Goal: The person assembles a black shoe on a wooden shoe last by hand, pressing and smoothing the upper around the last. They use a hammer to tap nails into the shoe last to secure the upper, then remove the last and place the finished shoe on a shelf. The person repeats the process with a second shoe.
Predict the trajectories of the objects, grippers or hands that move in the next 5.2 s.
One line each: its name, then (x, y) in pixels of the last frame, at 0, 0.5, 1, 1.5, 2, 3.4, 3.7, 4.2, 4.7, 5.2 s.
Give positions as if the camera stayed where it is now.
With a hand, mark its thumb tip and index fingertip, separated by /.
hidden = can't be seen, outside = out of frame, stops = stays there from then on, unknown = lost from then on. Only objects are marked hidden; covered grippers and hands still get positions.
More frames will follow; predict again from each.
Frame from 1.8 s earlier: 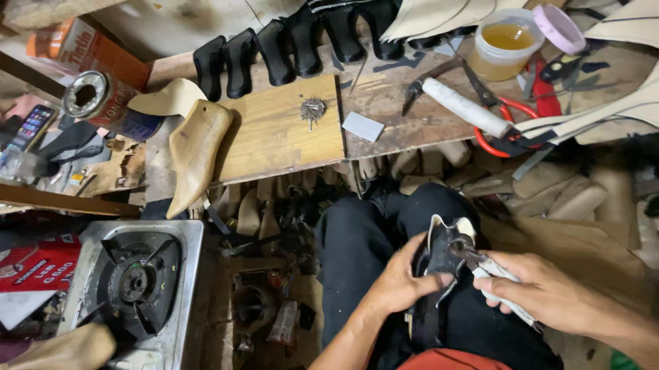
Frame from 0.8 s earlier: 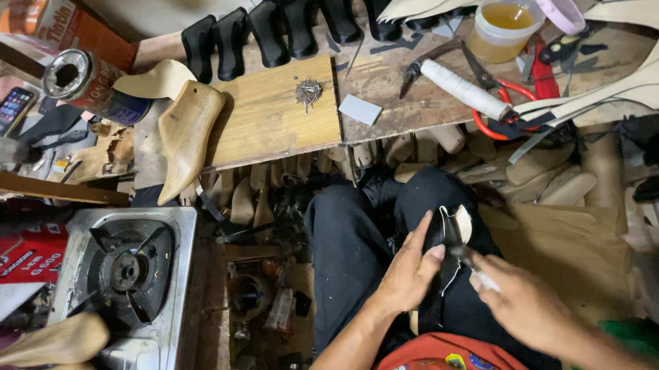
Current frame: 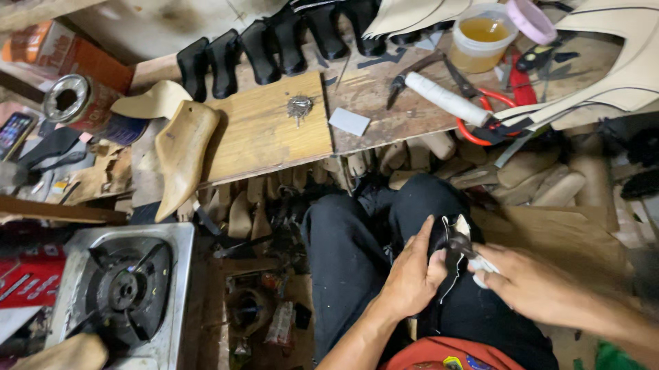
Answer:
black shoe on wooden last: (439, 277) (435, 279) (439, 280) (441, 281) (448, 281) (447, 283) (456, 283) (459, 278) (444, 285) (429, 288)
lasting pliers with white-wrapped handles: (478, 262) (469, 269) (466, 264) (471, 263) (478, 262) (474, 271) (488, 267) (485, 272) (473, 284) (448, 283)
left hand: (441, 258)/(426, 219) (435, 248)/(427, 215) (437, 245)/(433, 216) (443, 245)/(444, 215) (449, 245)/(449, 219) (452, 244)/(452, 225) (458, 250)/(453, 228) (457, 251)/(449, 230) (448, 253)/(451, 235) (426, 256)/(431, 239)
right hand: (478, 277)/(457, 239) (470, 276)/(461, 240) (477, 281)/(466, 238) (483, 278)/(472, 235) (490, 284)/(478, 234) (475, 284)/(479, 244) (490, 287)/(481, 249) (480, 283)/(474, 260) (478, 300)/(482, 264) (452, 297)/(461, 278)

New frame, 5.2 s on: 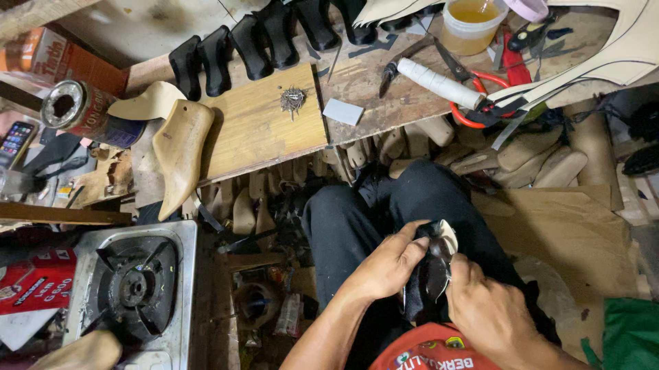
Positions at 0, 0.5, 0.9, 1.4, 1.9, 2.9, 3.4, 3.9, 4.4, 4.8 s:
black shoe on wooden last: (428, 272) (408, 271) (409, 258) (409, 249) (412, 250) (413, 256) (410, 253) (437, 269) (438, 274) (410, 251)
lasting pliers with white-wrapped handles: (448, 267) (437, 294) (450, 320) stops
hammer with white-wrapped handle: (428, 79) (428, 79) (428, 79) (474, 63) (529, 246) (502, 255) (453, 235) (500, 198) (506, 209) (460, 171)
left hand: (424, 241)/(429, 224) (389, 241)/(393, 227) (394, 216)/(408, 208) (377, 195)/(408, 203) (375, 193)/(414, 201) (372, 194)/(417, 198) (375, 192)/(413, 204) (430, 242)/(438, 228) (432, 248)/(437, 223) (381, 194)/(417, 200)
right hand: (452, 280)/(460, 262) (449, 313)/(442, 268) (445, 172)/(455, 148) (468, 127)/(466, 97) (494, 262)/(478, 256) (479, 253)/(477, 232) (455, 257)/(459, 239) (511, 231)/(502, 201) (501, 246)/(497, 205) (472, 214)/(467, 177)

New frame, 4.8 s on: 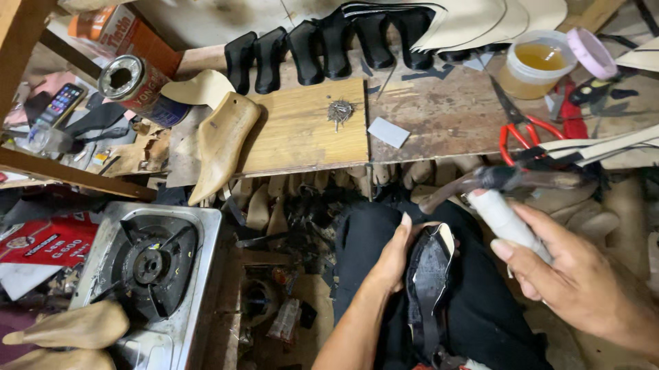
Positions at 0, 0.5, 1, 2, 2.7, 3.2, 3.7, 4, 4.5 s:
black shoe on wooden last: (429, 283) (429, 286) (427, 286) (418, 283) (443, 301) (454, 301) (472, 304) (468, 300) (436, 249)
lasting pliers with white-wrapped handles: (463, 364) (463, 364) (463, 364) (448, 351) (528, 338) (503, 320) (522, 315) (503, 307) (467, 239)
hammer with white-wrapped handle: (500, 214) (518, 264) (464, 273) (479, 130) stops
left hand: (410, 219)/(444, 233) (403, 217)/(443, 231) (391, 214)/(440, 222) (418, 252)/(420, 234) (447, 279)/(445, 258) (457, 290)/(451, 263) (481, 304)/(471, 267) (475, 302)/(463, 265) (426, 240)/(415, 197)
right hand: (505, 260)/(504, 221) (503, 283)/(502, 256) (469, 302)/(469, 276) (469, 362)/(455, 339) (587, 332)/(565, 318) (504, 350)/(498, 341) (529, 327)/(509, 305) (508, 326)/(505, 296) (481, 257)/(468, 221)

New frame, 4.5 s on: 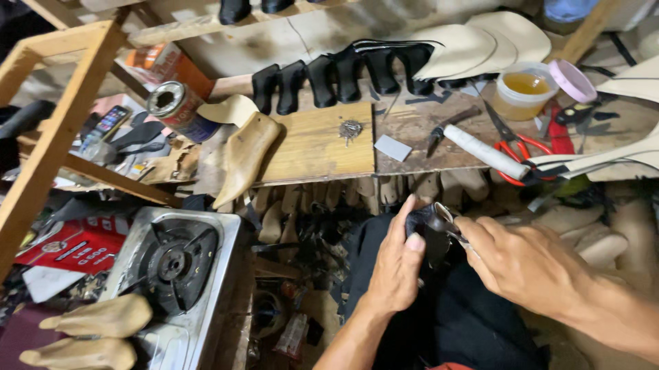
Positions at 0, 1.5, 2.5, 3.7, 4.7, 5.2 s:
black shoe on wooden last: (430, 242) (419, 277) (420, 292) (423, 295) (418, 295) (414, 294)
lasting pliers with white-wrapped handles: (459, 236) (442, 285) (447, 315) (453, 333) (441, 344) (436, 352)
left hand: (420, 233)/(412, 197) (412, 259)/(407, 239) (415, 286)/(410, 258) (420, 315)/(415, 283) (413, 318)/(403, 292) (412, 326)/(398, 302)
right hand: (473, 254)/(461, 221) (451, 299)/(441, 258) (455, 331)/(438, 288) (458, 351)/(447, 310) (445, 360)/(438, 321) (441, 369)/(438, 333)

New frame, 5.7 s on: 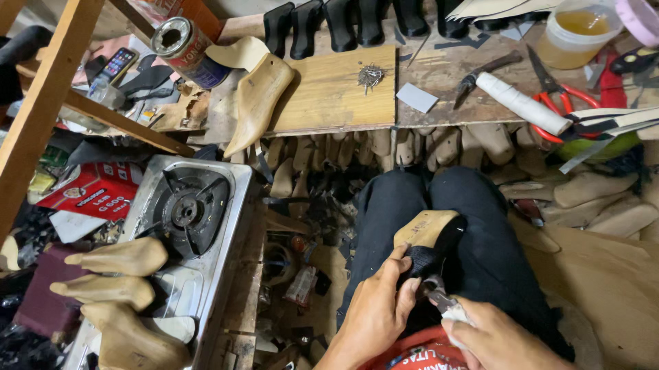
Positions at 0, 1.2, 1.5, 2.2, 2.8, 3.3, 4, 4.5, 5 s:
black shoe on wooden last: (426, 247) (402, 277) (420, 255) (438, 247) (439, 254) (441, 247) stops
lasting pliers with white-wrapped handles: (449, 308) (486, 193) (546, 82) (540, 87) stops
hammer with white-wrapped handle: (509, 97) (509, 97) (509, 97) (565, 118) (499, 258) (493, 242) (485, 213) (544, 231) (505, 288)
left hand: (415, 283)/(406, 257) (392, 242)/(388, 252) (407, 195)/(406, 208) (451, 190)/(458, 195) (455, 188)/(460, 196) (429, 168)/(461, 197) (425, 164)/(465, 195) (427, 166)/(467, 199) (432, 166)/(466, 196)
right hand: (451, 327)/(446, 323) (482, 210)/(492, 194) (543, 98)/(561, 89) (542, 150)/(561, 118) (495, 280)/(508, 256) (497, 263)/(508, 239) (495, 232)/(503, 207) (527, 245)/(529, 228) (507, 314)/(507, 284)

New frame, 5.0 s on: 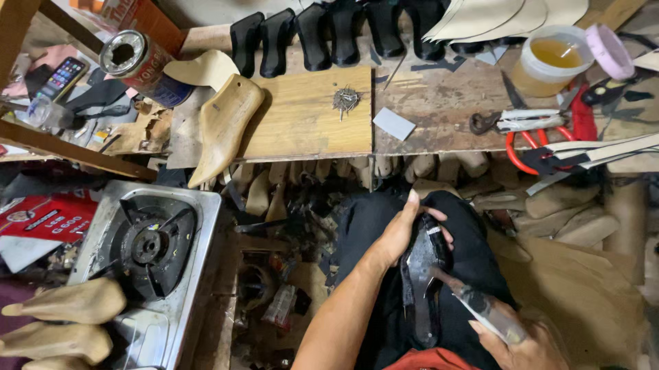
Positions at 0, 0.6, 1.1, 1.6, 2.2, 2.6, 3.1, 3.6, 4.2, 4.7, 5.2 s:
black shoe on wooden last: (424, 275) (424, 276) (422, 278) (417, 279) (422, 240) (391, 236) (403, 218) (416, 259) (401, 261) stops
hammer with white-wrapped handle: (484, 308) (561, 302) (467, 236) (475, 128) (477, 145) stops
left hand: (411, 192)/(445, 221) (405, 192)/(443, 220) (405, 194)/(445, 220) (412, 229)/(418, 218) (352, 195)/(391, 180) (341, 209)/(413, 209) (369, 197)/(394, 193) (426, 261)/(415, 216) (378, 284)/(375, 248) stops
right hand: (486, 334)/(485, 304) (484, 290)/(501, 274) (474, 266)/(483, 244) (478, 153)/(485, 122) (464, 290)/(463, 271) (453, 290)/(463, 267) (444, 325)/(439, 305) (414, 299)/(412, 291) (363, 339)/(343, 318) (354, 342)/(349, 336) (391, 314)/(381, 298)

